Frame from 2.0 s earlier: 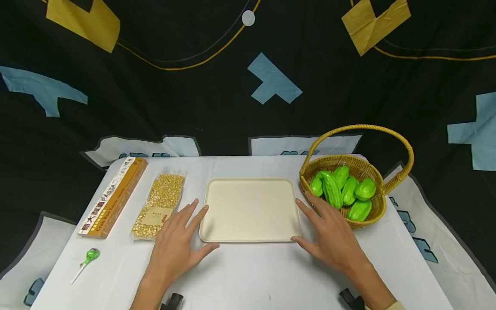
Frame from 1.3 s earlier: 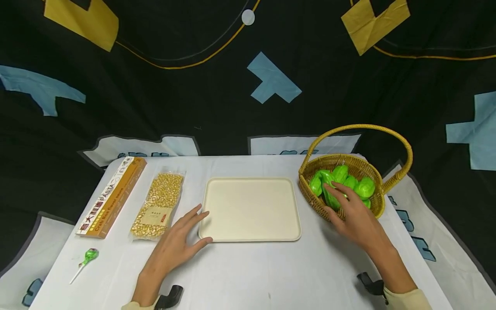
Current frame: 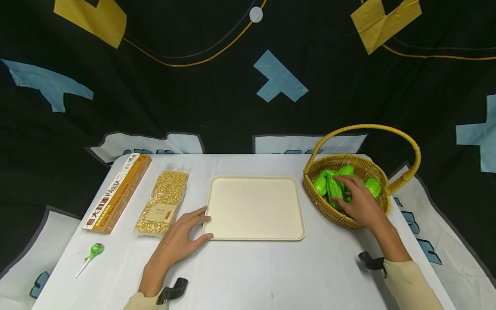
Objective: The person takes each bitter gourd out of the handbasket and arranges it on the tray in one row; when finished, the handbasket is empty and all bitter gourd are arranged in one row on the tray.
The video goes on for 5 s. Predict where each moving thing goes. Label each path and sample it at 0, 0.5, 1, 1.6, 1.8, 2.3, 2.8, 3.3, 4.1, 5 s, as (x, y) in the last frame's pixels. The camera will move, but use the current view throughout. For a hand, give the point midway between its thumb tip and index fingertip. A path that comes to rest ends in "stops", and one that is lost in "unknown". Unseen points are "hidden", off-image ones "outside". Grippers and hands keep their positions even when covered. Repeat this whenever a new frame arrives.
green bitter gourd: (334, 190) (333, 189) (332, 188) (334, 186) (335, 185) (335, 181) (322, 186) (299, 192) (264, 193) (236, 195)
right hand: (327, 187) (323, 187) (324, 186) (324, 184) (326, 183) (326, 179) (315, 182) (292, 189) (257, 188) (229, 188)

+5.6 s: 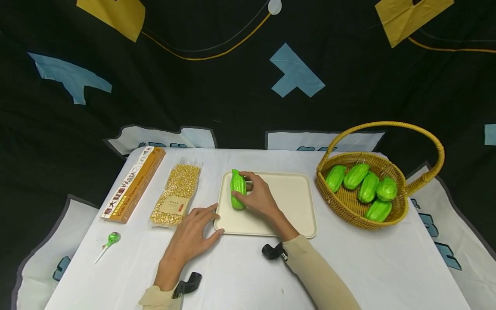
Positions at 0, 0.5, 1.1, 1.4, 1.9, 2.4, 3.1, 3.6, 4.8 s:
green bitter gourd: (238, 189) (232, 188) (229, 186) stops
right hand: (230, 183) (226, 181) (223, 177) (223, 177) (230, 175) (242, 172) (269, 171) (288, 171) (332, 172)

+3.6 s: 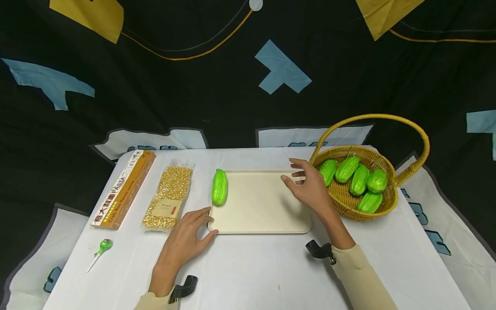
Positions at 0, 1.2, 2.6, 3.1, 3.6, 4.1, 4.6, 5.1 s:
right hand: (279, 168) (322, 168) (368, 168) (362, 174) (360, 178) (362, 178) (362, 180) (360, 182)

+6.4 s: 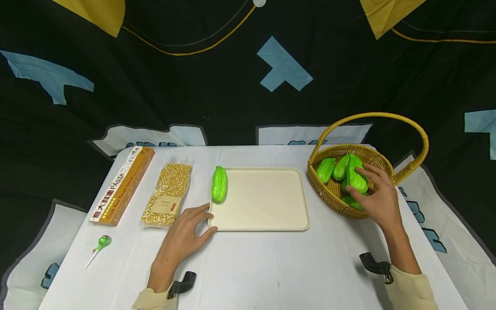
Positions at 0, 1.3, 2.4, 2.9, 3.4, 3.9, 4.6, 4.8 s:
green bitter gourd: (356, 174) (311, 180) (270, 184) (256, 186) (244, 186) (238, 184) (234, 183) (234, 183)
right hand: (345, 178) (301, 186) (261, 190) (246, 191) (234, 190) (229, 187) (224, 187) (224, 187)

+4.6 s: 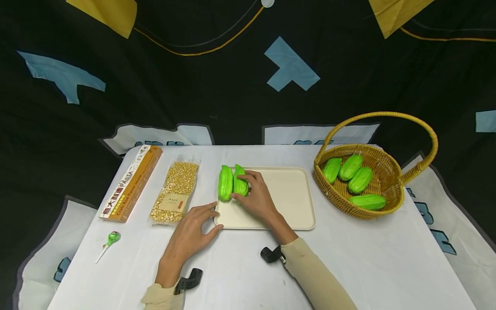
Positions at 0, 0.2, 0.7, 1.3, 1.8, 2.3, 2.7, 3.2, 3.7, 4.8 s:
right hand: (230, 185) (230, 186) (231, 186) (234, 185) (243, 181) (260, 172) (274, 168) (290, 167) (307, 165) (329, 165)

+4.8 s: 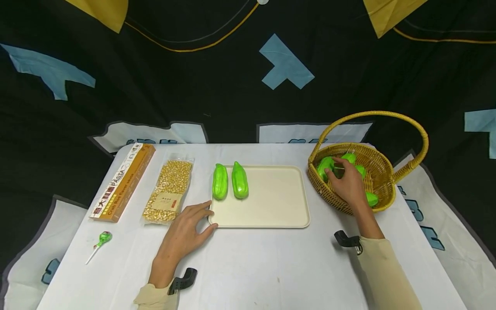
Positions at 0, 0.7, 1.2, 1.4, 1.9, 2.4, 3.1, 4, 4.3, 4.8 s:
green bitter gourd: (325, 168) (326, 166) (326, 165) (326, 165) (326, 166) (330, 167) (333, 167) (319, 170) (312, 173) (301, 175)
right hand: (323, 163) (319, 164) (320, 163) (319, 163) (320, 164) (323, 163) (327, 162) (313, 166) (306, 169) (295, 172)

